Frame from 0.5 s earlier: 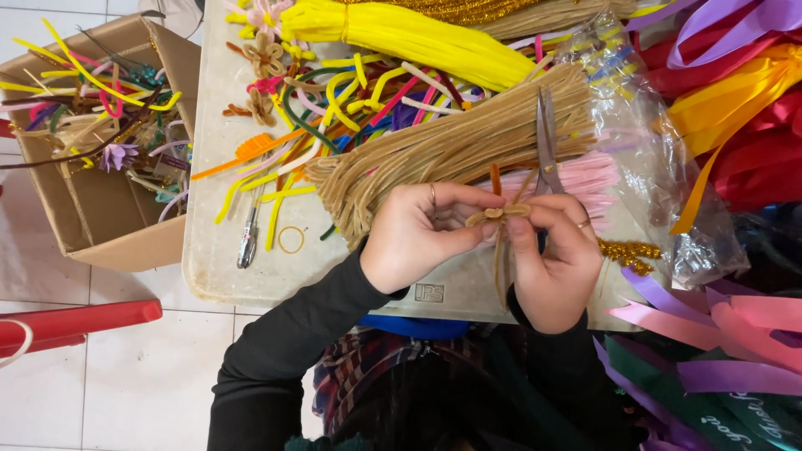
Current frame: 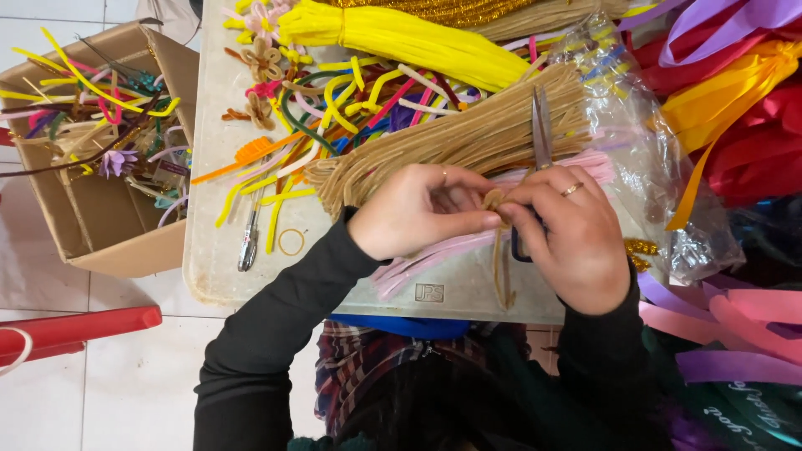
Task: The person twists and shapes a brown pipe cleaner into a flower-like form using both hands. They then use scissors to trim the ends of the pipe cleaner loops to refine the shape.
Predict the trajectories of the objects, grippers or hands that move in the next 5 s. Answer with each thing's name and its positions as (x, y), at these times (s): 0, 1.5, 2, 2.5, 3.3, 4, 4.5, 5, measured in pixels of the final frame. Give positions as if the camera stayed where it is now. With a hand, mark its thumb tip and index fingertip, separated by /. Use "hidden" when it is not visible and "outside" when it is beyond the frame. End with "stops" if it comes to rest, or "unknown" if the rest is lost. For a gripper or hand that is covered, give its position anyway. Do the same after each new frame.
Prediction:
tan pipe cleaner flower: (496, 200) (504, 198) (499, 192) (501, 203) (506, 199) (501, 215) (497, 238) (508, 211)
left hand: (500, 226)/(495, 194) (504, 196)/(499, 180) (498, 193)/(494, 176) (500, 211)/(493, 195) (500, 199)/(491, 186) (483, 219)/(492, 200) (494, 243)/(498, 224) (502, 229)/(496, 207)
right hand: (505, 201)/(511, 204) (528, 183)/(516, 184) (523, 187)/(519, 190) (520, 184)/(514, 189) (519, 199)/(523, 198) (520, 204)/(525, 207) (514, 216)/(511, 221) (500, 225)/(509, 211)

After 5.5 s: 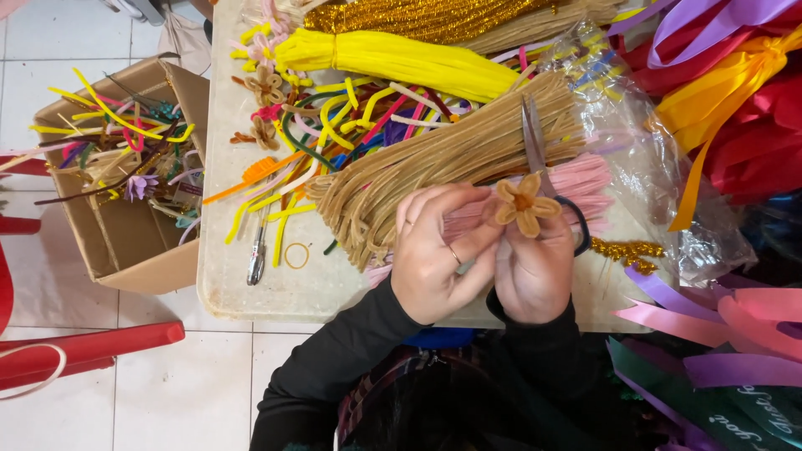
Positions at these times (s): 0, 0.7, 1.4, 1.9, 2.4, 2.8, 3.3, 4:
tan pipe cleaner flower: (523, 203) (492, 253) (491, 289) (509, 278) (511, 295) (505, 244) (507, 254) (494, 278)
left hand: (500, 240)/(506, 225) (487, 260)/(493, 248) (496, 292)/(502, 286) (496, 295)/(507, 277) (499, 295)/(513, 288) (490, 260)/(494, 239) (495, 270)/(496, 253) (489, 283)/(499, 271)
right hand: (503, 213)/(512, 198) (489, 247)/(492, 236) (477, 274)/(476, 264) (504, 274)/(495, 281) (491, 284)/(466, 271) (497, 255)/(503, 281) (493, 256)/(499, 284) (477, 270)/(495, 251)

